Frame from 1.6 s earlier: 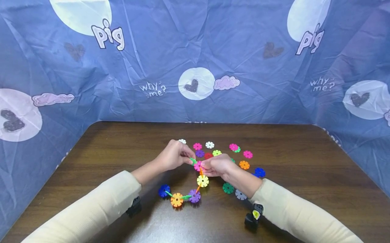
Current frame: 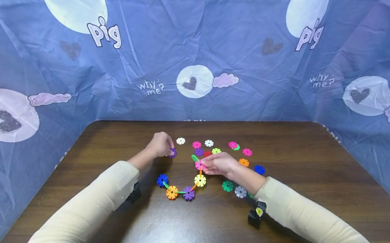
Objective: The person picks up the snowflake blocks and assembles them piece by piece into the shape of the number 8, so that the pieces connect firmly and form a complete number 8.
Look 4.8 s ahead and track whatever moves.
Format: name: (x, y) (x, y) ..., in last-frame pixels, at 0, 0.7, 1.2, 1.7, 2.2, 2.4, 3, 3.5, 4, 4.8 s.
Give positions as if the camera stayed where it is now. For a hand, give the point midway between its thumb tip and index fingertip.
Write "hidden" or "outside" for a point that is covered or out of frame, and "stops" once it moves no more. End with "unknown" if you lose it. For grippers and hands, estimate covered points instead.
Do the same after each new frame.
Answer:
multicolored snowflake block chain: (200, 180) (199, 182) (199, 182) (198, 182) (191, 185) (190, 189) (188, 195) stops
green snowflake block: (195, 159) (194, 159) (194, 161) (195, 160) (195, 162) (195, 165) (197, 171) stops
purple snowflake block: (172, 153) (188, 153) (190, 155) (192, 154) (193, 154) (193, 158) (195, 164) stops
left hand: (172, 151) (186, 149) (188, 152) (189, 152) (190, 151) (189, 154) (193, 159) (178, 140) (180, 141) (181, 144)

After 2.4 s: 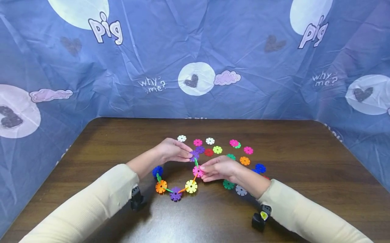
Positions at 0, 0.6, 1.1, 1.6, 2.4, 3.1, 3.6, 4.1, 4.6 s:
multicolored snowflake block chain: (191, 186) (189, 193) (189, 192) (190, 192) (190, 192) (190, 192) (190, 195) stops
green snowflake block: (196, 163) (198, 169) (198, 169) (199, 168) (199, 168) (199, 169) (199, 171) (200, 172) (202, 174)
purple snowflake block: (194, 156) (196, 162) (196, 162) (197, 162) (197, 162) (196, 162) (197, 165) (198, 165) (201, 167)
white snowflake block: (182, 138) (182, 138) (182, 138) (183, 139) (184, 143) (187, 154) (192, 159) (193, 160) (197, 161)
left hand: (190, 152) (194, 157) (179, 137) (181, 139) (182, 142) (185, 152) (189, 156) (192, 156) (189, 145)

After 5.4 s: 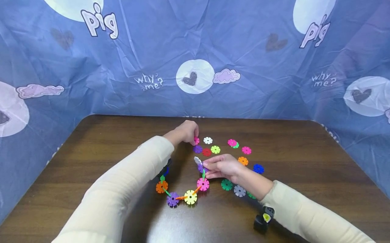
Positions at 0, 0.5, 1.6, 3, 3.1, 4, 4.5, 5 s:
multicolored snowflake block chain: (191, 197) (192, 195) (189, 196) (184, 194) (184, 193) (181, 197) stops
green snowflake block: (204, 175) (204, 174) (202, 174) (200, 173) (200, 173) (202, 182) (202, 183) (204, 187)
purple snowflake block: (202, 167) (203, 166) (201, 167) (198, 165) (199, 165) (205, 174) (205, 176) (209, 180)
white snowflake block: (198, 161) (199, 160) (197, 160) (195, 159) (196, 159) (202, 167) (203, 168) (207, 171)
pink snowflake block: (196, 141) (191, 145) (192, 154) (191, 154) (191, 154) (199, 158) (200, 160) (204, 163)
left hand: (194, 141) (190, 143) (190, 152) (188, 151) (189, 151) (195, 155) (196, 152) (196, 145)

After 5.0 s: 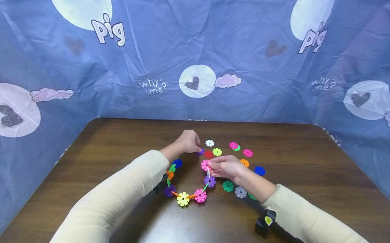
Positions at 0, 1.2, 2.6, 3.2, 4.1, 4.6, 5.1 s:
green snowflake block: (206, 188) (207, 187) (208, 191) (213, 194) (215, 192) (210, 191) (209, 195)
purple snowflake block: (210, 181) (210, 181) (211, 184) (218, 189) (220, 187) (215, 186) (215, 190)
white snowflake block: (208, 173) (208, 173) (209, 176) (218, 181) (221, 179) (216, 178) (215, 182)
pink snowflake block: (206, 165) (207, 165) (205, 169) (218, 173) (219, 171) (214, 170) (214, 173)
purple snowflake block: (200, 152) (197, 160) (201, 164) (213, 166) (214, 164) (210, 163) (209, 167)
left hand: (198, 147) (196, 159) (199, 162) (205, 153) (205, 151) (201, 155) (201, 160)
right hand: (205, 161) (206, 161) (204, 164) (214, 166) (216, 165) (212, 165) (211, 168)

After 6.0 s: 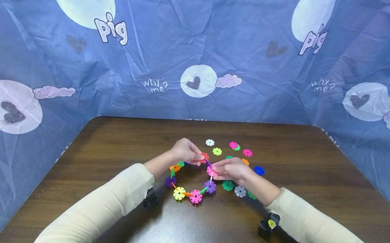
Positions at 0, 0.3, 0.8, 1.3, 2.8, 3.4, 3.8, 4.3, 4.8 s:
green snowflake block: (204, 191) (203, 191) (204, 197) (205, 200) (201, 193) (202, 194) stops
purple snowflake block: (210, 186) (209, 186) (210, 195) (213, 199) (209, 192) stops
white snowflake block: (211, 178) (210, 179) (213, 187) (217, 191) (212, 184) stops
pink snowflake block: (211, 171) (210, 171) (215, 178) (221, 184) (215, 176) stops
purple snowflake block: (208, 164) (207, 164) (212, 170) (218, 175) (212, 169) stops
red snowflake block: (204, 158) (203, 158) (209, 163) (215, 168) (209, 161) stops
white snowflake block: (210, 142) (210, 142) (210, 142) (210, 142) (201, 157) stops
left hand: (201, 157) (199, 157) (205, 161) (205, 144) (198, 155) (199, 157) (201, 156) (197, 154) (192, 159)
right hand: (210, 165) (209, 165) (210, 159) (215, 163) (208, 158) stops

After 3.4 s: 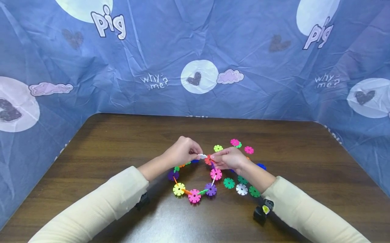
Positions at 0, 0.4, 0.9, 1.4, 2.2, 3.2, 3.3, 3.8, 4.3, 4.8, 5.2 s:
multicolored snowflake block chain: (179, 189) (180, 191) (179, 191) (181, 193) (182, 197) (183, 198) (183, 197) (185, 199) stops
green snowflake block: (203, 192) (204, 194) (203, 192) (206, 194) (207, 197) (208, 197) stops
white snowflake block: (202, 156) (204, 158) (201, 156) (202, 157) (200, 160) (201, 160) (201, 160) (200, 160) stops
left hand: (199, 155) (202, 154) (197, 152) (192, 157) (188, 156) (189, 155) (189, 155) (189, 158) stops
right hand: (208, 156) (208, 157) (207, 155) (208, 157) (206, 159) (206, 159) (206, 159) (205, 160) stops

